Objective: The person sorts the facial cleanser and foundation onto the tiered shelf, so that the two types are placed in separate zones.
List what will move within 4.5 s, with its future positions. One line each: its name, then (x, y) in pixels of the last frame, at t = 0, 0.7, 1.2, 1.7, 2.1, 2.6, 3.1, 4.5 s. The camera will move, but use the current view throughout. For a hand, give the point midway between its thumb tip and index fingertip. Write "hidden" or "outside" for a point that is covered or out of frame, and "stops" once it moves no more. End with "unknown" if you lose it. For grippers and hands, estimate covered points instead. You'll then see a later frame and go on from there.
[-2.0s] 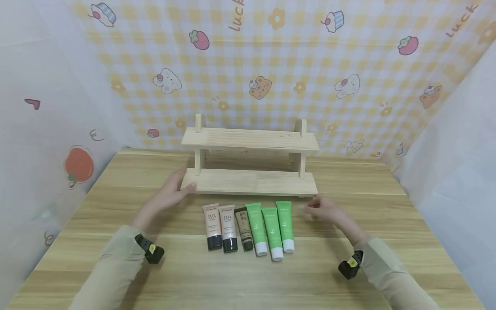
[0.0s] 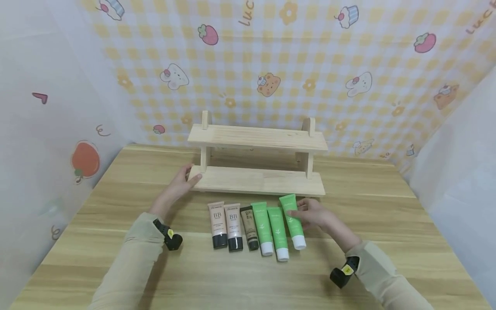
green cleanser tube with white cap: (293, 221) (280, 209) (268, 201) (256, 192) (246, 185) (237, 176) (231, 163) (225, 110)
right hand: (289, 211) (274, 198) (263, 190) (250, 182) (241, 175) (233, 166) (225, 153) (222, 105)

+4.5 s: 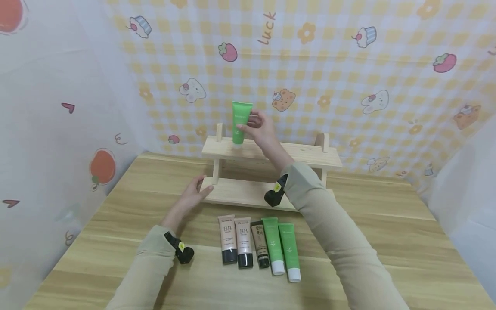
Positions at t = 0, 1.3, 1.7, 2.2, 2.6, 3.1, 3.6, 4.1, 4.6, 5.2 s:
right hand: (238, 119) (254, 135) (260, 145) (270, 167) (276, 187) (285, 212) (291, 232) (286, 240) (282, 240) (285, 234)

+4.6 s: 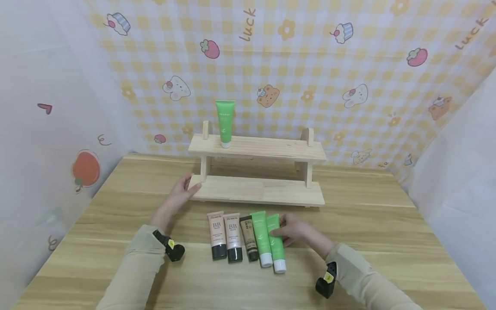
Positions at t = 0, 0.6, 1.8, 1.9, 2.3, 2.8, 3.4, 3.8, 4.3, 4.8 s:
green cleanser tube with white cap: (277, 244) (280, 238) (268, 207) (267, 205) (266, 192) (268, 171) (270, 147) (267, 130) stops
right hand: (270, 233) (274, 227) (263, 196) (262, 193) (261, 183) (265, 163) (267, 138) (265, 122) stops

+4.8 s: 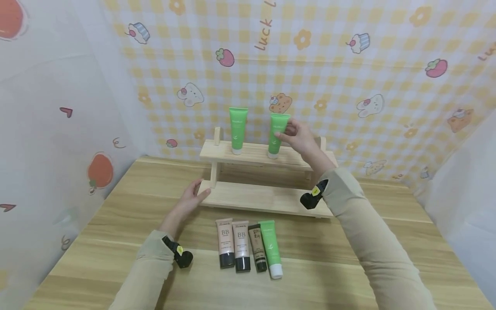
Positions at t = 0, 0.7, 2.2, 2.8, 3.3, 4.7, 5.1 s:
green cleanser tube with white cap: (272, 249) (272, 249) (272, 249) (271, 249) (271, 247) (293, 203) (299, 193)
right hand: (275, 128) (282, 137) (275, 228) (265, 240) (264, 239) (289, 195) (294, 185)

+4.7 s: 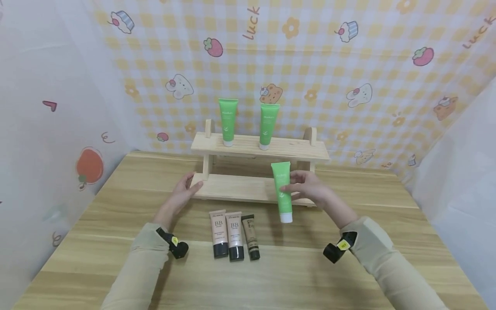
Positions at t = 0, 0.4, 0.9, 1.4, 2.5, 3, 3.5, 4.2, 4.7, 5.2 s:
green cleanser tube with white cap: (284, 192) (289, 183) (300, 164) (306, 145) (305, 128) stops
right hand: (281, 185) (285, 175) (298, 158) (303, 141) (302, 124) (306, 124) (313, 139) (295, 167) (273, 189) (255, 217)

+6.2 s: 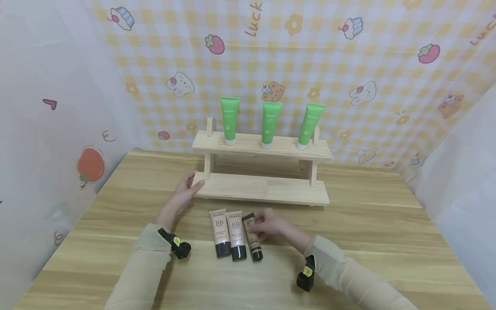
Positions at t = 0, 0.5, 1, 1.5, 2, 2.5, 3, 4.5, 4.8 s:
small brown foundation tube: (253, 237) (254, 226) (247, 208) (242, 197) (238, 185) (230, 174) stops
right hand: (246, 228) (247, 217) (241, 202) (237, 186) (233, 176) (228, 166) (225, 164) (234, 211) (235, 219)

